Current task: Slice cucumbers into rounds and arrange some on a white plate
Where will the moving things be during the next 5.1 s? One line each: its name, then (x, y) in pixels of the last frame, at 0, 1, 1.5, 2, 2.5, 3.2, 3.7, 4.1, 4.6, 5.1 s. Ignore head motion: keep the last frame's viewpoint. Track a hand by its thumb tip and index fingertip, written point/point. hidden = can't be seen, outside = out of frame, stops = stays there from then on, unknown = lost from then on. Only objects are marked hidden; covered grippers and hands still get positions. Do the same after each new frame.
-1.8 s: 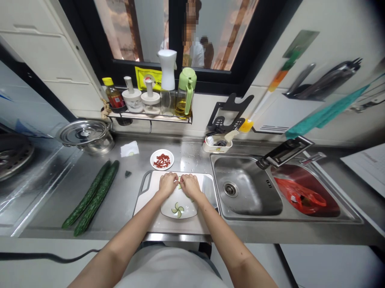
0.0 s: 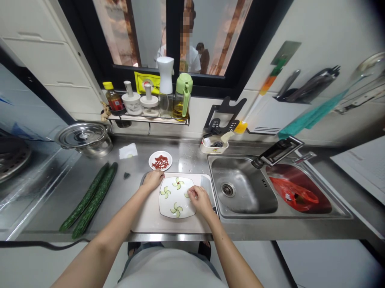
small red garnish piece: hidden (180, 178) (182, 179) (191, 191) (190, 194) stops
left hand: (163, 175)/(163, 177) (177, 180)/(180, 177) (179, 182)/(181, 176) (182, 191)/(182, 190) (186, 192)/(187, 193) (188, 192)/(187, 192) (187, 192)/(187, 192) (187, 192)/(187, 192) (188, 193)/(187, 192) (185, 190)/(185, 191)
right hand: (191, 191)/(190, 194) (184, 177)/(181, 179) (186, 178)/(184, 181) (194, 190)/(193, 193) (192, 193)/(193, 196) (192, 194)/(192, 196) (193, 193)/(193, 195) (194, 192)/(194, 194) unknown

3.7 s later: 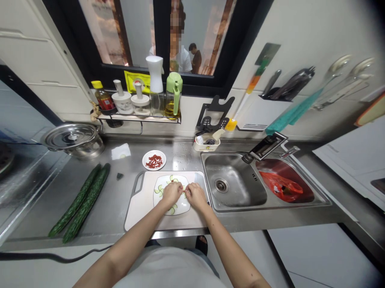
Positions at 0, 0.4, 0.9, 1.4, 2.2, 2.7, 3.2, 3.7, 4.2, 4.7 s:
small red garnish piece: hidden hidden hidden hidden hidden hidden (153, 161) (163, 175) (166, 182) (171, 192)
left hand: (181, 189)/(181, 189) (181, 189)/(181, 189) (183, 189)/(182, 189) (179, 187)/(180, 188) (153, 163)/(151, 164) (154, 161)/(153, 162) (155, 160)/(155, 162) (163, 174)/(164, 175) (166, 182)/(166, 184) (164, 192)/(163, 191)

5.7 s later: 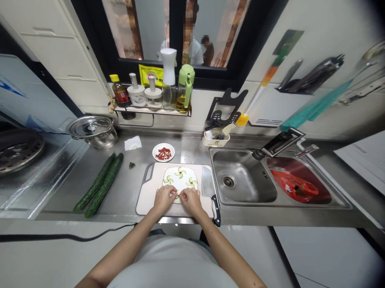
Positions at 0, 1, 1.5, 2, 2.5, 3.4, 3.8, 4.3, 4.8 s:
left hand: (175, 193)/(176, 193) (176, 193)/(176, 193) (177, 194)/(177, 194) (177, 194)/(177, 194) (165, 173)/(166, 173) (162, 154)/(162, 154) (161, 153)/(162, 154) (161, 150)/(160, 152) (163, 150)/(162, 150)
right hand: (181, 194)/(181, 197) (183, 193)/(183, 195) (182, 193)/(182, 196) (182, 193)/(182, 196) (190, 190)/(187, 193) (195, 188)/(192, 192) (195, 189)/(192, 191) (195, 188)/(192, 191) (189, 183)/(187, 185)

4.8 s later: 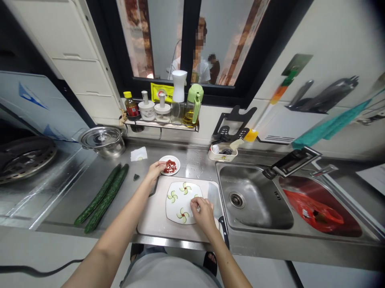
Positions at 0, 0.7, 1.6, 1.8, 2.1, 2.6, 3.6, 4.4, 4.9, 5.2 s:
small red garnish piece: (165, 164) (174, 174) (177, 183) (178, 186) (177, 189) (173, 194) stops
left hand: (168, 164)/(167, 163) (176, 174)/(173, 170) (173, 182)/(171, 178) (167, 183)/(166, 180) (167, 188)/(166, 185) (169, 193)/(169, 190) stops
right hand: (194, 202)/(191, 204) (183, 181)/(181, 182) (181, 183)/(179, 186) (181, 185)/(179, 188) (180, 188)/(179, 191) (176, 193)/(175, 195) stops

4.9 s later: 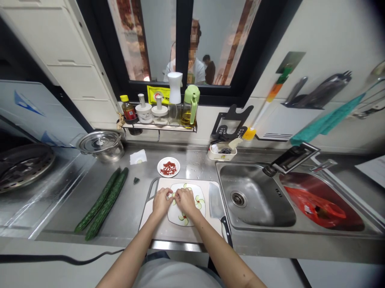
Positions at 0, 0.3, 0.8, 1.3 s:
left hand: (171, 196)/(172, 193) (171, 197)/(172, 193) (168, 194)/(168, 191) (169, 209)/(167, 202)
right hand: (177, 195)/(177, 197) (177, 195)/(177, 198) (186, 194)/(185, 196) (210, 212)/(208, 206)

